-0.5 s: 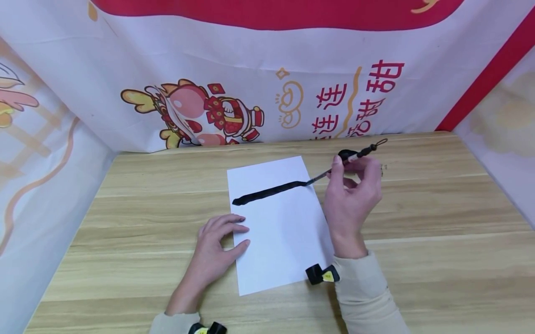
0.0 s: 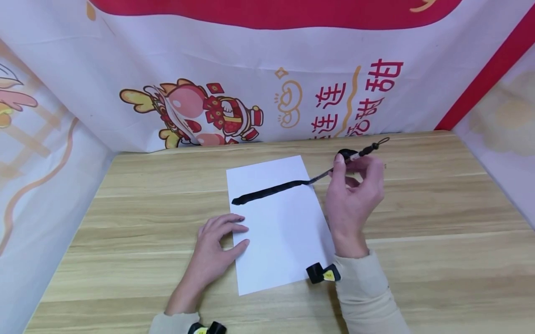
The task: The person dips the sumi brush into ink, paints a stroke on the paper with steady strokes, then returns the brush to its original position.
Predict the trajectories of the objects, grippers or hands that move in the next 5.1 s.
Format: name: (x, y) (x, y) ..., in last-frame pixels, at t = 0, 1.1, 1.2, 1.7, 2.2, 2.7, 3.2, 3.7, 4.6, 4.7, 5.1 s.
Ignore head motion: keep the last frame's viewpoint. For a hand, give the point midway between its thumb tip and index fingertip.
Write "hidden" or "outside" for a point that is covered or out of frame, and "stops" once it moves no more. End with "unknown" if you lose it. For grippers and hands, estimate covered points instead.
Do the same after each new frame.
sumi brush with brown handle: (343, 163) (346, 160) (346, 160) (369, 156) (403, 142) (405, 144) (405, 146) (398, 156) (383, 181) (381, 184) (371, 200)
right hand: (341, 156) (345, 152) (345, 152) (367, 149) (405, 132) (411, 132) (410, 132) (396, 147) (384, 179) (381, 180) (363, 202)

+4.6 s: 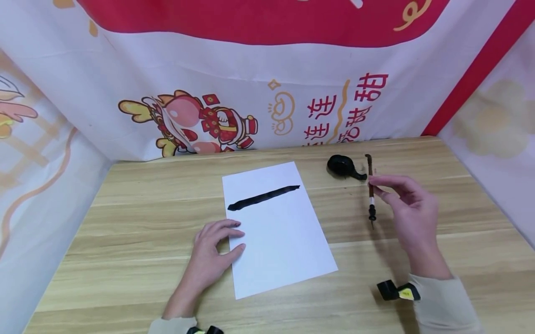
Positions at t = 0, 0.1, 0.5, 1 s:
sumi brush with brown handle: (371, 186) (370, 188) (361, 204) hidden
right hand: (372, 183) (370, 184) (354, 206) unknown

